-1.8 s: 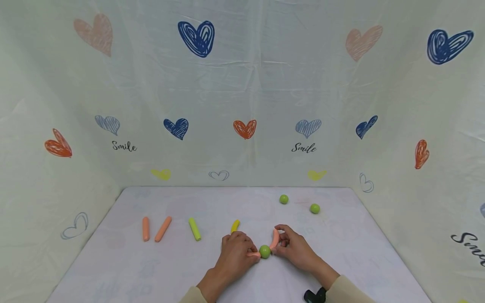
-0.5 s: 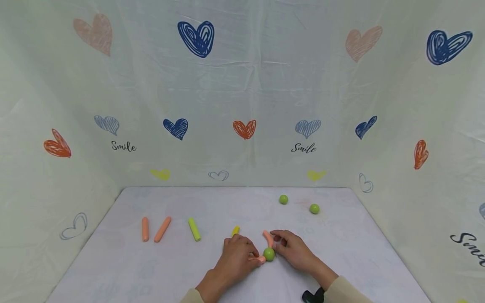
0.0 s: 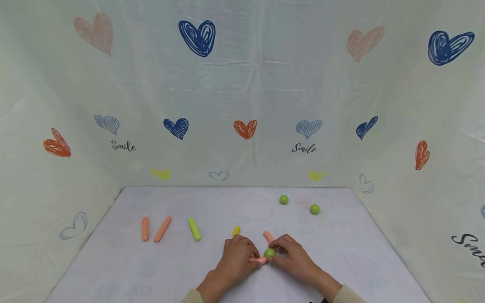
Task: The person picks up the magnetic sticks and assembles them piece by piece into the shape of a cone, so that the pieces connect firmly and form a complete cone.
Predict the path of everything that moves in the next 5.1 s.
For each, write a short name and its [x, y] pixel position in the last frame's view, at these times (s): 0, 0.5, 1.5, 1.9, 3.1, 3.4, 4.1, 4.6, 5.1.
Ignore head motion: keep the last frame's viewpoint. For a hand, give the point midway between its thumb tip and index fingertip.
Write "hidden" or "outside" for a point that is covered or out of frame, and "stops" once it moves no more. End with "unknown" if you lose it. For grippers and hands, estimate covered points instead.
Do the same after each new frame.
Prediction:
yellow curved magnetic stick: [236, 231] [238, 232] [242, 234] [247, 236] [249, 244] [249, 241] [248, 242] [247, 245] [250, 250]
pink curved magnetic stick: [259, 260] [260, 261] [263, 263] [265, 264] [267, 266] stops
green magnetic ball: [270, 253] [272, 254] [276, 253] [277, 253] stops
left hand: [260, 265] [262, 267] [255, 262] [258, 266] [256, 252] [255, 250] [264, 205] [277, 198] [285, 199]
right hand: [266, 256] [267, 258] [271, 256] [271, 256] [276, 248] [273, 242] stops

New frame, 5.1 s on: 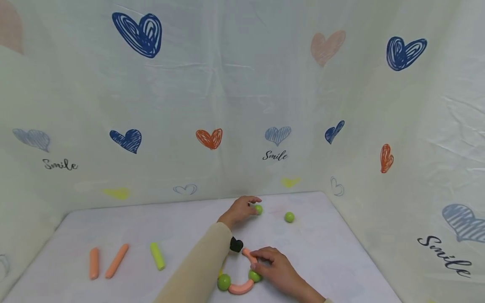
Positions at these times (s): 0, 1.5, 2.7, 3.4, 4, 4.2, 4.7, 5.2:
green magnetic ball: [258, 210] [231, 234] [228, 249] [230, 251] stops
left hand: [258, 209] [230, 237] [227, 253] [230, 255] [231, 255] [231, 254] [230, 254] [221, 278]
right hand: [247, 262] [248, 270] [248, 271] [247, 271] [246, 275] stops

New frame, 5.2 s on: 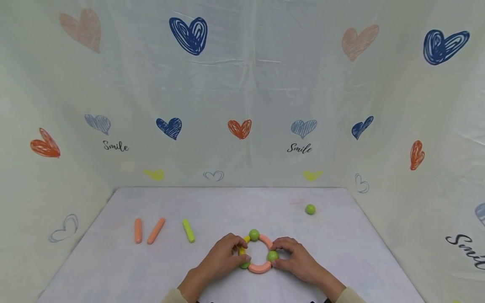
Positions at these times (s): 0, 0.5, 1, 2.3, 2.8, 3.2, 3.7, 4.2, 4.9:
green magnetic ball: [254, 235] [251, 233] [246, 234] stops
left hand: [246, 256] [221, 245] [186, 235] [184, 235] [186, 232] [181, 233] [187, 235] [185, 230] [189, 226]

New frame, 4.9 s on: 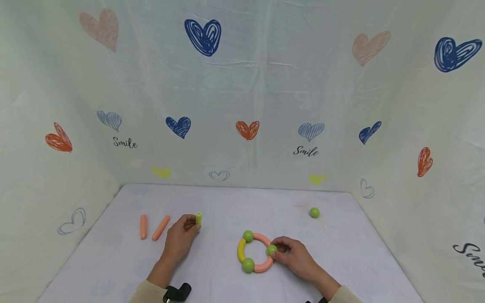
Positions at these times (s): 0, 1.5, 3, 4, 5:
lime green straight magnetic stick: [199, 221] [247, 225] [251, 223] [264, 231] [265, 233]
yellow curved magnetic stick: [241, 249] hidden [237, 241] [246, 237] [247, 237]
pink curved magnetic stick: [264, 268] hidden [247, 268] [235, 260] [233, 260]
pink curved magnetic stick: [262, 238] hidden [260, 243] [261, 260] [260, 261]
green magnetic ball: [271, 251] hidden [262, 259] [248, 268] [245, 268]
green magnetic ball: [248, 265] hidden [233, 255] [233, 242] [234, 241]
green magnetic ball: [248, 236] hidden [248, 235] [259, 242] [260, 244]
left hand: [194, 224] [245, 228] [236, 256] [233, 244] [234, 243]

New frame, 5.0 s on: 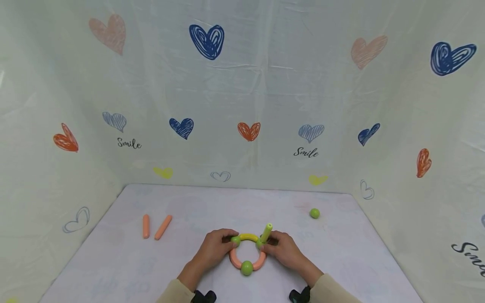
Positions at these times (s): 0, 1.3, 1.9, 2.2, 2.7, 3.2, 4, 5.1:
pink straight magnetic stick: [164, 227] hidden [177, 227] [177, 228] [185, 222] [190, 224] [225, 226] [236, 229]
left hand: [235, 243] [168, 221] [174, 227] [173, 231] [180, 225] [185, 225] [223, 227] [234, 239]

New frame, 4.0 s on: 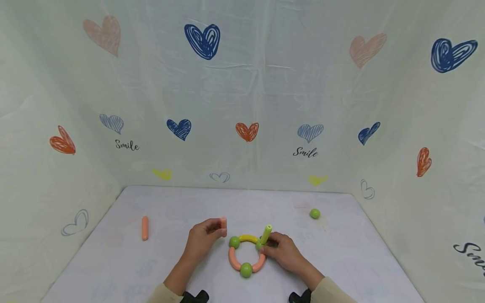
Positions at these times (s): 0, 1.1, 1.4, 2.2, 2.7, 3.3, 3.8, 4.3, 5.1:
lime green straight magnetic stick: [266, 235] [266, 235] [266, 237] [266, 236] [263, 243] [252, 253] stops
pink straight magnetic stick: [224, 227] [235, 231] [236, 228] [237, 227] [242, 221] [251, 224] [256, 224] stops
yellow curved magnetic stick: [248, 238] [248, 238] [249, 237] [250, 237] [253, 237] [256, 245] [259, 252] stops
pink curved magnetic stick: [233, 259] [233, 260] [232, 258] [232, 256] [232, 239] [235, 236] [239, 234] stops
pink curved magnetic stick: [260, 263] [260, 264] [257, 264] [257, 263] [247, 264] [234, 262] stops
green magnetic ball: [246, 269] [245, 269] [242, 268] [242, 265] [231, 255] [225, 246] [228, 243] stops
green magnetic ball: [234, 242] [236, 243] [237, 241] [236, 239] [240, 233] [248, 235] [252, 236] stops
green magnetic ball: [260, 245] [260, 245] [260, 247] [260, 247] [259, 253] [250, 263] stops
left hand: [221, 228] [233, 240] [233, 240] [242, 265] [232, 259] [226, 248] [229, 244] [229, 244] [214, 237]
right hand: [258, 248] [258, 248] [258, 249] [257, 249] [258, 255] [256, 255] [253, 236] stops

